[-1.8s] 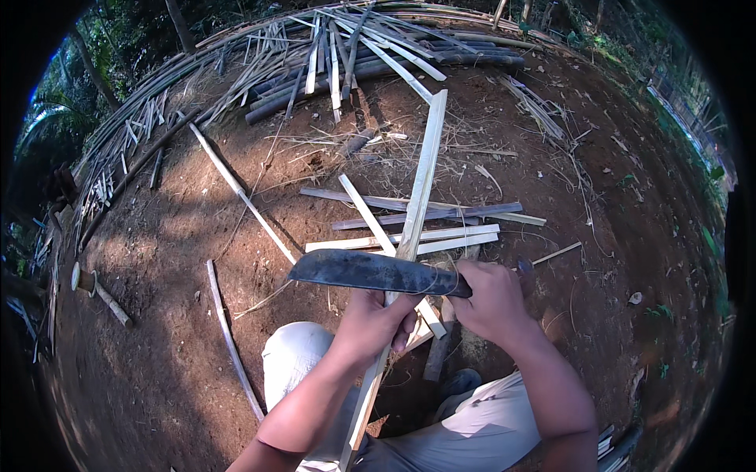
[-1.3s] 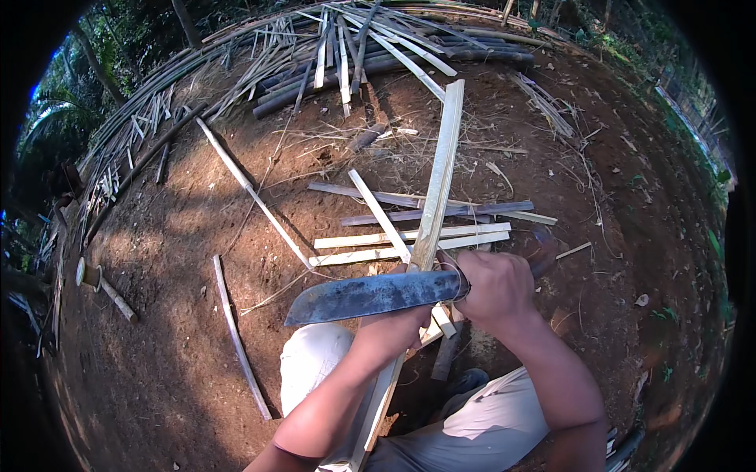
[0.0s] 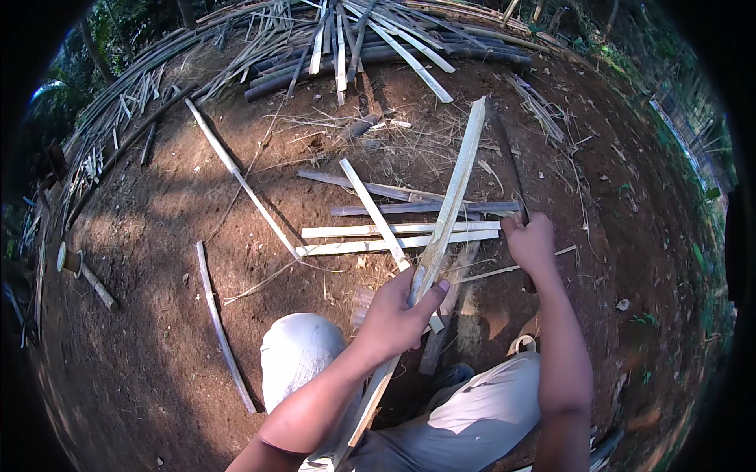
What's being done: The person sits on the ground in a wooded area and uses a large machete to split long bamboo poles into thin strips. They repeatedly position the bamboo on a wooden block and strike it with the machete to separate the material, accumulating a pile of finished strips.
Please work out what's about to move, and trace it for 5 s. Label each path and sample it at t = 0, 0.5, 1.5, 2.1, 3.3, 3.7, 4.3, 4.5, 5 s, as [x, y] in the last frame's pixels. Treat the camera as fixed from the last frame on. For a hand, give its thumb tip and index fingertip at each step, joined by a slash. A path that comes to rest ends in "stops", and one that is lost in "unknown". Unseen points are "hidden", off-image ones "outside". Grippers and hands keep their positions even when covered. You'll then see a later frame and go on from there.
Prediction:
large machete: [514, 179] [390, 289] [383, 310] [412, 241] [480, 216] [477, 205] [465, 212] [460, 209] [431, 196]
long pale bamboo strip: [428, 265] [413, 264] [393, 278] [397, 277] [430, 288] [384, 307] [409, 312] [403, 319] [383, 285]
left hand: [447, 284]/[435, 298] [421, 281]/[420, 304] [400, 311]/[395, 324] [403, 307]/[391, 316] [431, 291]/[436, 313] [395, 297]/[399, 300] [325, 301]/[316, 246] [359, 286]/[368, 276] [394, 309]/[399, 314]
right hand: [508, 223]/[514, 232] [442, 282]/[439, 265] [442, 288]/[445, 289] [459, 255]/[466, 254] [477, 223]/[491, 225] [465, 179]/[445, 215] [437, 213]/[434, 233] [432, 219]/[425, 239] [419, 250]/[444, 266]

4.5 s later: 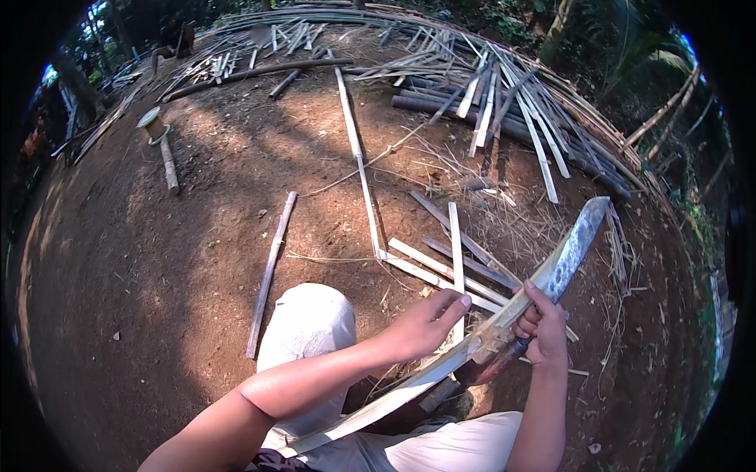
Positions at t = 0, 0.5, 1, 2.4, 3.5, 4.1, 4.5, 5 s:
large machete: [553, 287] [537, 268] [448, 307] [523, 263] [449, 290] [384, 310] [412, 328] [434, 339]
long pale bamboo strip: [470, 346] [479, 311] [464, 315] [462, 238] [453, 222] [386, 246] [446, 294] [494, 274]
left hand: [468, 301]/[465, 300] [479, 332]/[477, 338] [469, 323]/[452, 343] [466, 233]/[467, 264] [480, 254]/[456, 236] [400, 152]/[395, 154] [403, 131]/[447, 219] [534, 183]/[522, 214]
right hand: [532, 284]/[519, 295] [511, 301]/[519, 322] [484, 319]/[491, 320] [505, 291]/[512, 311] [423, 315]/[424, 315] [388, 352]/[392, 350] [412, 354]/[432, 340] [429, 365]/[420, 366]

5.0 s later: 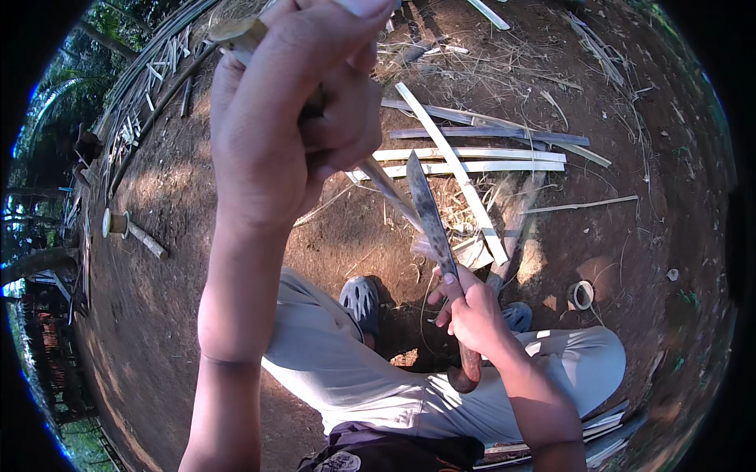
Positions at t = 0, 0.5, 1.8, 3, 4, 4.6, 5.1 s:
large machete: [439, 245] [430, 224] [419, 220] [403, 215] [412, 237] [423, 259] [407, 264]
long pale bamboo strip: [372, 171] [414, 163] [420, 147] [425, 179] [444, 184] [428, 231] [407, 240]
left hand: outside/[352, 46] [357, 84]/[360, 126] [366, 125]/[349, 128] [337, 134]/[317, 142] [325, 138]/[312, 145] [277, 283]/[255, 268] [245, 336]/[229, 310]
right hand: [447, 280]/[441, 282] [443, 279]/[449, 281] [442, 283]/[448, 278] [432, 281]/[442, 280] [434, 279]/[440, 280] [430, 298]/[435, 302] [423, 303]/[426, 297]

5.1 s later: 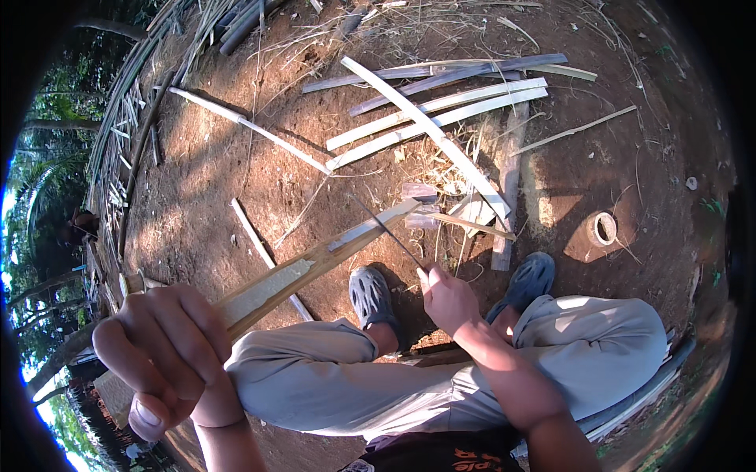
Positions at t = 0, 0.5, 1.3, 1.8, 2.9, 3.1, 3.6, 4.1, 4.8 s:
large machete: [399, 244] [376, 235] [377, 247] [376, 244] [405, 231] [430, 234] [438, 240] [416, 226] [410, 222]
long pale bamboo strip: [317, 260] [307, 251] [298, 228] [299, 227] [298, 231] [301, 227] [284, 222] [285, 230] [289, 230]
left hand: [152, 415]/[153, 387] [135, 382]/[135, 367] [84, 285]/[98, 290] [80, 287]/[97, 289] [79, 291]/[92, 293] [82, 282]/[97, 285] [82, 234]/[97, 241] [83, 253]/[99, 264] [83, 282]/[100, 286]
right hand: [428, 281]/[429, 274] [400, 271]/[410, 275] [404, 278]/[416, 282] [410, 271]/[418, 272] [422, 263]/[427, 261] [439, 258]/[443, 265] [440, 263]/[445, 268] [428, 255]/[435, 262] [424, 254]/[432, 260]

